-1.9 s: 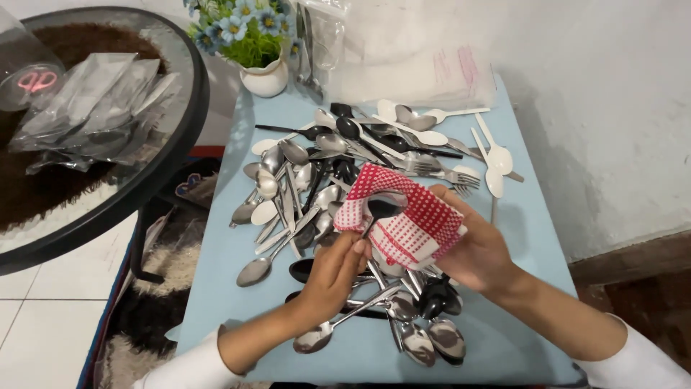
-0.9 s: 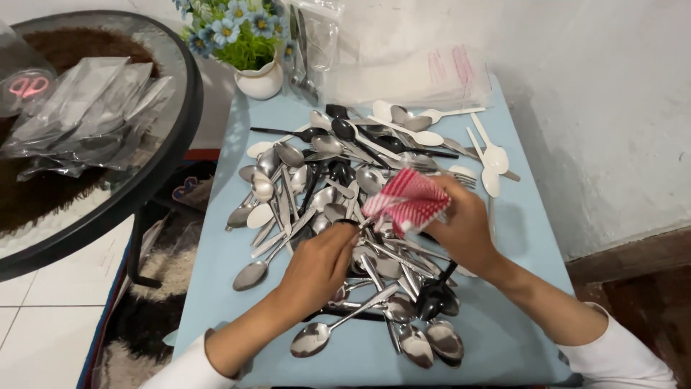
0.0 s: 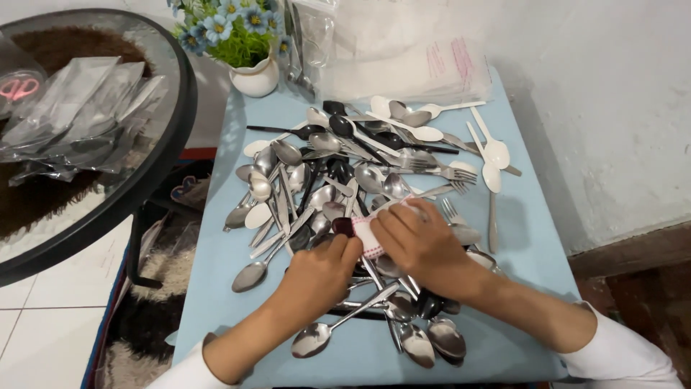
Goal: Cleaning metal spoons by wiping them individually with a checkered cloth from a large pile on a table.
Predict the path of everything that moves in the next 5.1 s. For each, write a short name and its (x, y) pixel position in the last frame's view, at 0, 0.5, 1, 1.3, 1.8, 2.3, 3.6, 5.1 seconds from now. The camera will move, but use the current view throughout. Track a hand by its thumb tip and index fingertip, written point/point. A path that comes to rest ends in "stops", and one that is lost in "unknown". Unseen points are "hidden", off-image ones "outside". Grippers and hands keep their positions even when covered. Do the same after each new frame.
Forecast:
red and white checkered cloth: (376, 229) (403, 205) (393, 220) (416, 192) (401, 197) (389, 219) (364, 277) (398, 211)
metal spoon: (370, 220) (372, 219) (380, 232) (393, 208) (396, 210) (405, 204) (331, 219) (372, 219)
left hand: (323, 267)/(345, 260) (350, 242)/(349, 255) (365, 246)/(371, 251) (353, 234)/(359, 247) (366, 243)/(368, 266) (381, 266)/(359, 273) (341, 235)/(352, 237) (343, 242)/(351, 237)
right hand: (373, 236)/(375, 222) (405, 208)/(408, 192) (379, 233)/(380, 216) (412, 194)/(407, 176) (409, 201)/(399, 193) (392, 213)/(379, 210) (361, 286)/(357, 263) (401, 207)/(400, 195)

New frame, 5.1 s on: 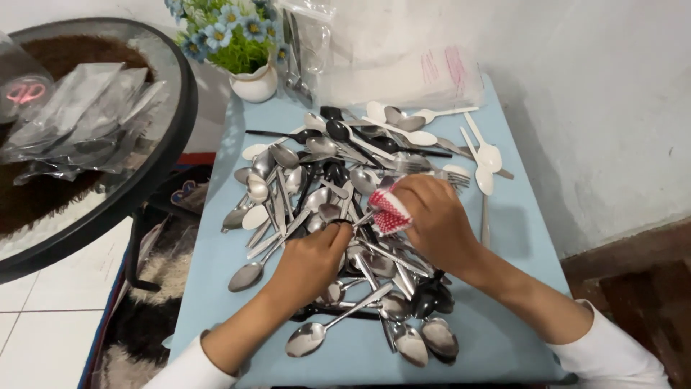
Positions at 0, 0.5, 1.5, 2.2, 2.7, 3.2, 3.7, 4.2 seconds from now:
red and white checkered cloth: (391, 211) (375, 229) (383, 223) (400, 213) (385, 242) (403, 205) (376, 256) (401, 217)
metal spoon: (365, 218) (359, 233) (366, 233) (364, 218) (370, 229) (365, 220) (361, 240) (364, 221)
left hand: (337, 241)/(344, 236) (342, 248)/(352, 237) (341, 248)/(354, 238) (343, 237)/(350, 238) (356, 249)/(360, 262) (335, 241)/(339, 240) (347, 258)/(359, 250) (337, 248)/(347, 247)
right hand: (393, 206)/(392, 195) (384, 219)/(379, 215) (389, 220)/(386, 217) (391, 209)/(391, 199) (386, 220)/(381, 224) (393, 203)/(395, 187) (365, 253)/(365, 241) (389, 219)/(386, 205)

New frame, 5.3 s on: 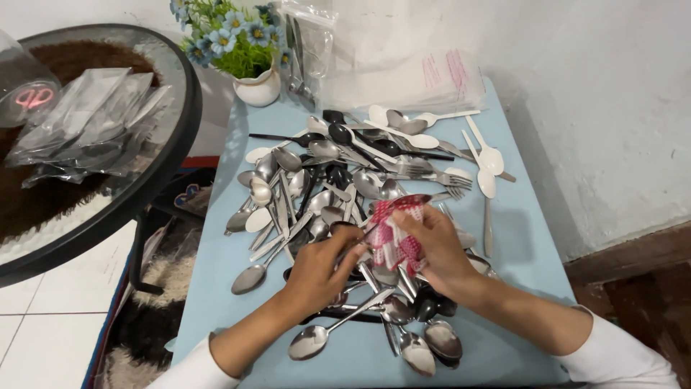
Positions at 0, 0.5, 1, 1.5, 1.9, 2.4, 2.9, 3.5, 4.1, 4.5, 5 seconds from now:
red and white checkered cloth: (395, 233) (391, 243) (401, 229) (402, 230) (387, 256) (371, 287) (391, 244) (385, 223) (383, 227) (394, 220) (392, 225)
metal spoon: (373, 226) (392, 216) (391, 219) (413, 203) (410, 202) (374, 253) (287, 197) (366, 222) (377, 235) (373, 233) (366, 225)
left hand: (364, 250)/(364, 240) (358, 248)/(359, 261) (363, 251)/(363, 261) (369, 254)/(367, 263) (371, 262)/(365, 276) (376, 274)/(390, 255) (298, 213)/(322, 223) (354, 243)/(364, 260) (360, 253)/(366, 263) (359, 251)/(355, 269) (326, 269)/(344, 254)
right hand: (390, 212)/(397, 219) (376, 227)/(388, 229) (392, 208)/(399, 219) (391, 202)/(403, 221) (371, 247)/(370, 237) (362, 284)/(353, 269) (383, 236)/(368, 232) (385, 210)/(383, 201) (379, 250)/(381, 232) (389, 220)/(389, 223) (399, 225)/(386, 210)

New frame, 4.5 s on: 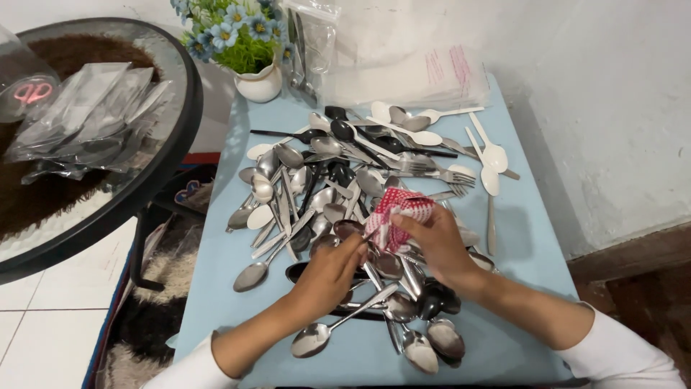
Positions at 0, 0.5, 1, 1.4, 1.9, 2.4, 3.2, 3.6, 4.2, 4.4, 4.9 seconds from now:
red and white checkered cloth: (397, 217) (395, 222) (389, 228) (407, 208) (391, 228) (407, 207) (379, 254) (400, 225) (396, 227) (396, 231) (409, 218)
metal spoon: (376, 230) (369, 222) (366, 230) (371, 221) (368, 240) (368, 229) (364, 244) (370, 235) (370, 245) (375, 244) (395, 215)
left hand: (362, 248)/(358, 267) (328, 266)/(346, 251) (328, 263)/(347, 257) (350, 244)/(345, 252) (360, 253)/(362, 263) (356, 248)/(354, 262) (342, 265)/(356, 258) (358, 256)/(350, 259) (363, 256)/(366, 269) (370, 259)/(382, 242) (368, 251)/(360, 265)
right hand: (392, 217)/(392, 220) (402, 222)/(389, 207) (405, 214)/(387, 211) (407, 213)/(399, 196) (388, 228)/(379, 230) (402, 211)/(397, 216) (382, 238)/(377, 239) (396, 227)/(394, 211) (390, 222)/(383, 230) (391, 230)/(382, 228) (396, 205)/(398, 211)

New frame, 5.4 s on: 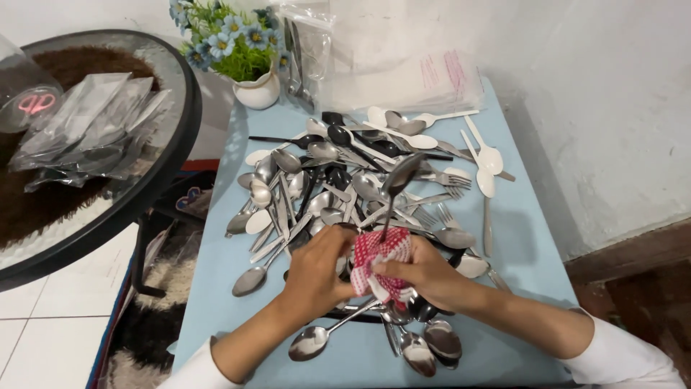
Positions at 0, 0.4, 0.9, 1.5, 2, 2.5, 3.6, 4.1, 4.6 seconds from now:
red and white checkered cloth: (381, 263) (377, 257) (373, 255) (366, 248) (365, 242) (346, 220) (341, 224) (345, 216) (339, 222)
metal spoon: (388, 216) (382, 216) (400, 215) (400, 221) (412, 206) (374, 239) (378, 227) (372, 237) (363, 250)
left hand: (384, 286)/(356, 247) (384, 276)/(391, 241) (374, 264)/(383, 236) (388, 291)/(363, 210) (358, 254)/(358, 231) (344, 231)/(346, 210) (338, 236)/(339, 215) (333, 261)/(337, 216) (351, 239)/(343, 213)
right hand: (373, 269)/(366, 254) (370, 259)/(369, 227) (389, 221)/(369, 224) (378, 251)/(380, 223) (397, 225)/(393, 205) (383, 246)/(365, 249) (386, 232)/(371, 238) (380, 242)/(366, 253) (369, 257)/(354, 263)

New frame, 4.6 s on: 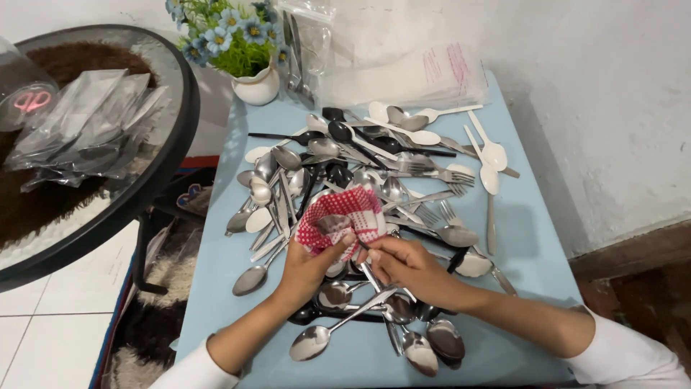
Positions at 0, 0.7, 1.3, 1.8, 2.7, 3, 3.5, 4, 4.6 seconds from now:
red and white checkered cloth: (341, 219) (340, 219) (326, 219) (333, 216) (349, 180) (348, 185) (360, 211) (364, 206) (356, 200)
metal spoon: (365, 247) (364, 248) (358, 246) (361, 248) (374, 212) (370, 212) (387, 210) (390, 208) (383, 217)
left hand: (353, 237)/(345, 210) (355, 240)/(349, 210) (350, 230)/(342, 215) (354, 228)/(346, 203) (361, 185)/(356, 178) (366, 194)/(356, 184) (348, 212)/(363, 196) (364, 209)/(369, 190) (372, 196)/(365, 186)
right hand: (371, 255)/(356, 260) (373, 256)/(356, 263) (372, 255)/(356, 260) (369, 256)/(353, 258) (384, 219)/(376, 210) (384, 224)/(372, 217) (412, 212)/(392, 205) (409, 207)/(400, 214) (392, 222)/(390, 215)

